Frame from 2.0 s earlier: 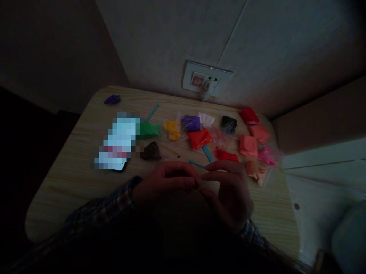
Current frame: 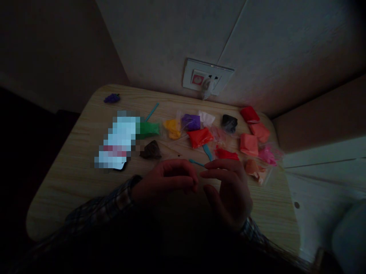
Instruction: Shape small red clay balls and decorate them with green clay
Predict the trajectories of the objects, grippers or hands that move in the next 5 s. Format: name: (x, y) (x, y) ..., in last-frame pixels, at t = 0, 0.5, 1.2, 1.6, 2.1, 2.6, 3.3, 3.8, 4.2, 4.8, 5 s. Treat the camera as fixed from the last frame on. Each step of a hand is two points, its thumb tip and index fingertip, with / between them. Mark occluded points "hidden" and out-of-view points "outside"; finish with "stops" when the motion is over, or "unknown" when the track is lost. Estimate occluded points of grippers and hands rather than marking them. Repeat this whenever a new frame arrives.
left hand: (197, 183)/(194, 186) (205, 187)/(197, 187) (203, 188)/(199, 186) (202, 189)/(198, 185) (203, 187)/(197, 186) (200, 185)/(197, 185) (197, 183)/(191, 184) (188, 178)/(179, 177) (192, 195)/(185, 190) (182, 185)/(178, 180) (181, 186)/(176, 180)
right hand: (205, 185)/(202, 177) (197, 188)/(199, 182) (200, 185)/(201, 182) (199, 184)/(200, 183) (196, 188)/(200, 180) (199, 183)/(199, 181) (198, 184)/(202, 172) (204, 179)/(202, 168) (204, 173)/(200, 165) (209, 168)/(202, 164) (208, 168)/(202, 164)

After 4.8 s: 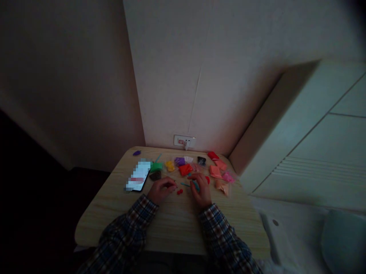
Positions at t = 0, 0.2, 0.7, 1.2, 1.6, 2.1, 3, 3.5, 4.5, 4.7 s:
left hand: (178, 187)/(176, 189) (178, 189)/(175, 189) (176, 189)/(175, 190) (175, 188)/(174, 189) (177, 191)/(176, 192) (173, 181)/(171, 185) (180, 169)/(181, 177) (185, 171)/(183, 178) (185, 173)/(183, 176) (184, 173)/(182, 180)
right hand: (192, 182)/(188, 180) (192, 182)/(188, 180) (193, 181)/(190, 180) (194, 182)/(190, 181) (194, 181)/(189, 181) (198, 179)/(192, 177) (188, 175)/(185, 169) (185, 175)/(183, 171) (187, 176)/(185, 174) (185, 178)/(184, 175)

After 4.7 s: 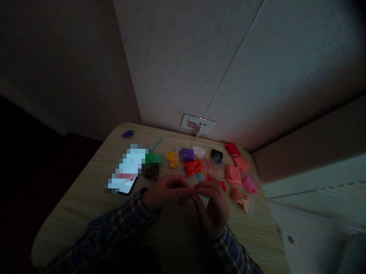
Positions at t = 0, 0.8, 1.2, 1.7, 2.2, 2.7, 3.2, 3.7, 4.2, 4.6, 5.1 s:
small red clay ball: (179, 200) (179, 200) (179, 200) (180, 199) (182, 199) (186, 192) (189, 188) (206, 156) (215, 146) (227, 165) hidden
tiny dark green clay piece: (192, 193) (191, 190) (192, 190) (202, 185) (191, 182) (201, 181) (199, 182) (231, 155) (255, 142) (246, 158) (244, 160)
left hand: (194, 192)/(187, 194) (196, 191)/(187, 193) (195, 189)/(186, 193) (193, 201)/(185, 193) (184, 199)/(182, 198) (187, 195)/(188, 194) (192, 195)/(190, 188) (207, 159)/(205, 155) (219, 153)/(215, 140) unknown
right hand: (194, 195)/(192, 193) (194, 194)/(193, 191) (193, 191)/(193, 190) (204, 186)/(202, 187) (193, 184)/(193, 185) (202, 183)/(202, 183) (204, 185)/(202, 185) (242, 158)/(239, 158) (267, 136)/(253, 142) (258, 151)/(243, 159) (252, 157)/(247, 161)

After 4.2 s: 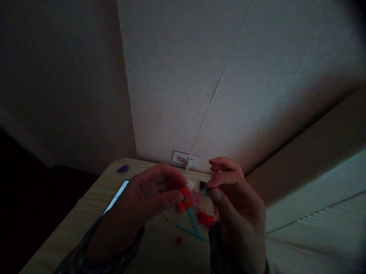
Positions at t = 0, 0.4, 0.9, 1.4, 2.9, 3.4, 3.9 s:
small red clay ball: (185, 193) (189, 205) (191, 207) stops
tiny dark green clay piece: (206, 189) (200, 200) (198, 202) (197, 202) (199, 204) stops
left hand: (187, 197)/(185, 189) (195, 206)/(188, 197) (196, 210)/(190, 203) (198, 208)/(189, 203) (199, 210)/(192, 207) (199, 208)/(193, 205) (197, 208)/(195, 203)
right hand: (212, 186)/(205, 189) (204, 196)/(200, 200) (201, 199)/(199, 202) (202, 199)/(198, 203) (203, 199)/(199, 203) (203, 201)/(198, 205) (201, 203)/(197, 206)

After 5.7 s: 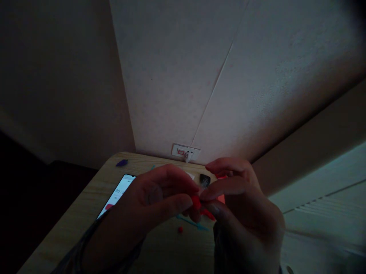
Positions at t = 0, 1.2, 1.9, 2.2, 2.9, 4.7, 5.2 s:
small red clay ball: (196, 202) (195, 211) (194, 221) (186, 206) (181, 194) (182, 188) (183, 188)
tiny dark green clay piece: (202, 202) (199, 205) (197, 211) (188, 199) (184, 189) (186, 184) (186, 184)
teal plastic sculpting tool: (193, 223) (193, 223) (193, 223) (193, 223) (183, 215) hidden (199, 189)
left hand: (201, 201)/(200, 195) (200, 210)/(201, 201) (201, 222)/(192, 210) (192, 206)/(186, 197) (182, 191)/(180, 185) (185, 187)/(182, 184) (186, 185)/(183, 185)
right hand: (206, 199)/(201, 202) (294, 208)/(272, 208) unknown

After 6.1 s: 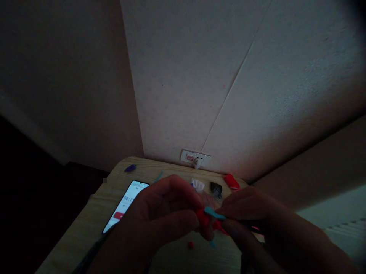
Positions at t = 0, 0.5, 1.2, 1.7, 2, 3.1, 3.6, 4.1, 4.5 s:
small red clay ball: (202, 217) (203, 219) (203, 221) (204, 223) (204, 223) (207, 227) (208, 233) stops
tiny dark green clay piece: hidden hidden hidden hidden hidden (209, 224) (210, 235) hidden hidden
left hand: (209, 216)/(199, 208) (207, 222)/(199, 210) (209, 226)/(200, 213) (210, 226)/(200, 213) (209, 226)/(199, 213) (213, 234)/(201, 219) (217, 248)/(204, 218) (217, 248)/(203, 218) (219, 250)/(205, 219)
right hand: (219, 223)/(215, 230) (226, 224)/(221, 231) (223, 227)/(220, 231) (222, 229)/(219, 229) (219, 228)/(217, 228) (287, 223)/(216, 183) (235, 219)/(235, 220) (235, 230)/(229, 236) (226, 227)/(231, 236)

